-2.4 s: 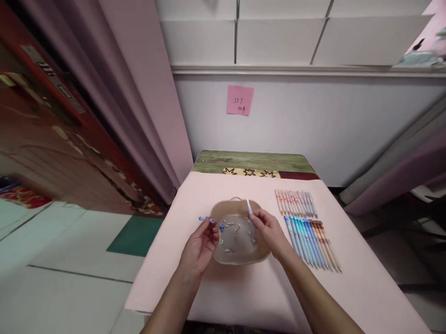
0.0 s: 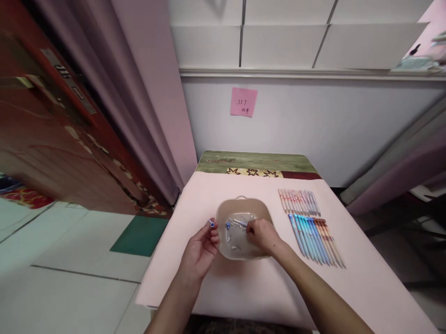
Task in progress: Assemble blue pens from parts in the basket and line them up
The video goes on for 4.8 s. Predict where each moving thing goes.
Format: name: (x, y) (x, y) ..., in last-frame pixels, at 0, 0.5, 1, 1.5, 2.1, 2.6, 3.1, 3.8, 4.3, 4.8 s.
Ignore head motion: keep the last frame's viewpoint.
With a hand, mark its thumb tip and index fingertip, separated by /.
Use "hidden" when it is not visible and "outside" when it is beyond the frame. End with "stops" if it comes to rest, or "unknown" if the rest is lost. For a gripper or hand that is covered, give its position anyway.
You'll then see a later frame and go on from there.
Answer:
pale blue pen barrel: (241, 225) (241, 225) (241, 225) (241, 225) (241, 225) (241, 225) (241, 225) (241, 225) (241, 222) (232, 230)
short blue pen top section: (212, 225) (206, 223) (211, 226) (228, 228) (222, 227) (211, 228) (223, 228) (216, 223) (208, 222) (211, 220)
left hand: (211, 225)/(213, 220) (206, 225)/(207, 221) (211, 227)/(212, 225) (229, 228)/(230, 227) (221, 228)/(221, 228) (211, 229)/(212, 228) (224, 230)/(224, 228) (217, 225)/(218, 224) (209, 223)/(210, 221) (212, 221)/(213, 219)
right hand: (252, 232)/(248, 234) (249, 224)/(245, 226) (243, 222)/(243, 221) (235, 235)/(236, 244) (235, 224)/(242, 233) (243, 244)/(241, 244) (234, 230)/(231, 232) (244, 213)/(246, 216) (252, 224)/(251, 224) (243, 238)/(240, 235)

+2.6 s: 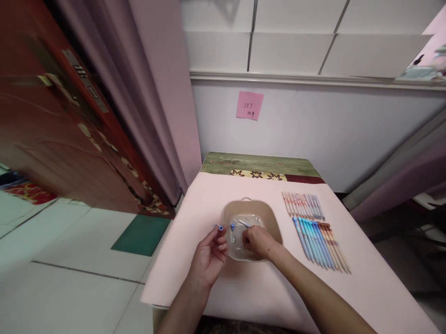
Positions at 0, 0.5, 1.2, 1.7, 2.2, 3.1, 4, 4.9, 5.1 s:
pale blue pen barrel: (245, 225) (245, 225) (245, 225) (248, 222) (243, 229) (249, 228) (250, 230) (285, 270) (302, 287)
short blue pen top section: (219, 227) (230, 228) (224, 223) (216, 221) (219, 219) (225, 217) (226, 216) (255, 235) (269, 245)
left hand: (219, 228)/(220, 227) (231, 230)/(232, 228) (224, 224)/(225, 224) (217, 222)/(218, 220) (220, 221)/(221, 219) (233, 221)/(234, 221) (235, 221)/(235, 220) (264, 244)/(254, 234) (281, 260)/(268, 248)
right hand: (249, 245)/(246, 245) (242, 230)/(240, 232) (252, 214)/(253, 217) (258, 226)/(257, 225) (251, 238)/(248, 235) (252, 234)/(250, 232) (255, 235)/(253, 247) (300, 247)/(295, 244) (307, 235)/(310, 239)

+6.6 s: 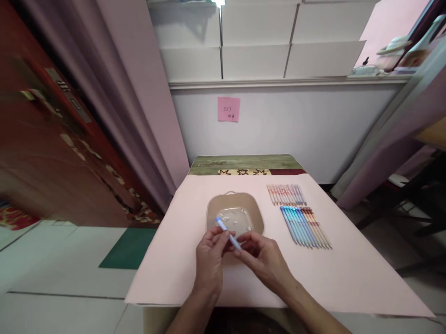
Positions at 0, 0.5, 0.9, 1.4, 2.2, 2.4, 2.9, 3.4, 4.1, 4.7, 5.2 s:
pale blue pen barrel: (235, 242) (267, 235) (259, 233) (250, 238) (249, 240) (250, 240) (282, 219) stops
short blue pen top section: (222, 225) (261, 218) (251, 219) (241, 225) (242, 230) (244, 229) (278, 207) (279, 210) hidden hidden hidden
small blue pen clicker cap: hidden hidden hidden (236, 218) (238, 223) (241, 223) (277, 201) (278, 205) hidden hidden hidden
left hand: (227, 231)/(225, 230) (226, 218)/(228, 219) (225, 219)/(227, 219) (235, 215)/(233, 214) (240, 220)/(237, 220) (244, 219)/(239, 218) (204, 227)/(195, 218) (195, 246)/(185, 236) stops
right hand: (239, 249)/(239, 244) (268, 243)/(267, 243) (262, 244)/(261, 246) (255, 248)/(253, 252) (254, 251)/(252, 252) (254, 252)/(254, 248) (284, 226)/(286, 227) (285, 225)/(287, 228) (280, 242)/(284, 255) (289, 230)/(289, 230) (285, 232)/(286, 232)

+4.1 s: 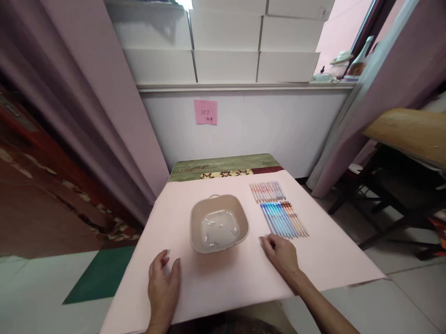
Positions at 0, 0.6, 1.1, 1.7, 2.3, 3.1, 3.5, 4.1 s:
beige plastic basket: (219, 224) (219, 224) (219, 224) (207, 222) (187, 220) (184, 219) (181, 217) (181, 217)
left hand: (177, 259)/(168, 251) (178, 259)/(169, 252) (177, 261)/(170, 254) (188, 228)/(189, 226) (164, 231)/(167, 229) (164, 225)/(163, 225) (160, 209)/(152, 207) (219, 154)/(226, 168)
right hand: (264, 239)/(269, 251) (272, 227)/(272, 227) (269, 228)/(269, 228) (234, 216)/(233, 220) (210, 212)/(210, 215) (282, 199)/(282, 205) (302, 200)/(302, 203) (232, 154)/(236, 174)

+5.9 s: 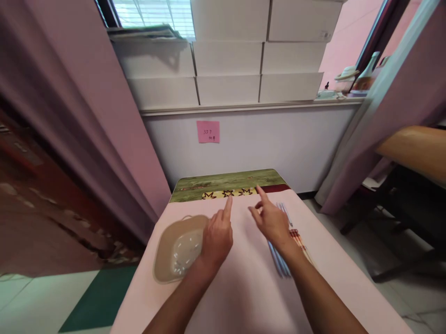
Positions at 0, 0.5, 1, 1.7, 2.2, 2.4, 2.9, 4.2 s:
bunch of blue and brown pens: (289, 252) (289, 252) (284, 250) (278, 249) (278, 249) (269, 245) (187, 239) (181, 242)
left hand: (228, 226)/(232, 202) (273, 246)/(270, 245) (279, 250)/(275, 247) (278, 252)/(278, 249) (283, 246)/(282, 246) (273, 245)/(273, 245) (197, 231)/(198, 228) (193, 229)/(198, 228)
right hand: (256, 208)/(257, 193) (294, 240)/(304, 248) (287, 249)/(295, 252) (280, 251)/(285, 257) (280, 256)/(282, 257) (273, 256)/(272, 253) (201, 240)/(201, 236) (199, 238)/(194, 227)

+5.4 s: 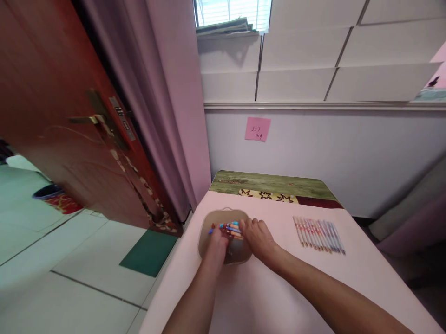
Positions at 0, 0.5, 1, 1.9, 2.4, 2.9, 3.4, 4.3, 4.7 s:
bunch of blue and brown pens: (233, 231) (236, 230) (241, 230) (240, 239) (232, 241) (232, 252) (231, 261) stops
light turquoise pen: hidden hidden hidden hidden hidden hidden (226, 234) (235, 240) (233, 234)
right hand: (250, 230)/(244, 227) (241, 245)/(238, 230) (245, 244)/(241, 234) (239, 250)/(234, 242) (231, 250)/(227, 244) (234, 245)/(232, 238) (231, 243)/(228, 249) (238, 239)/(233, 252) (237, 236)/(237, 246)

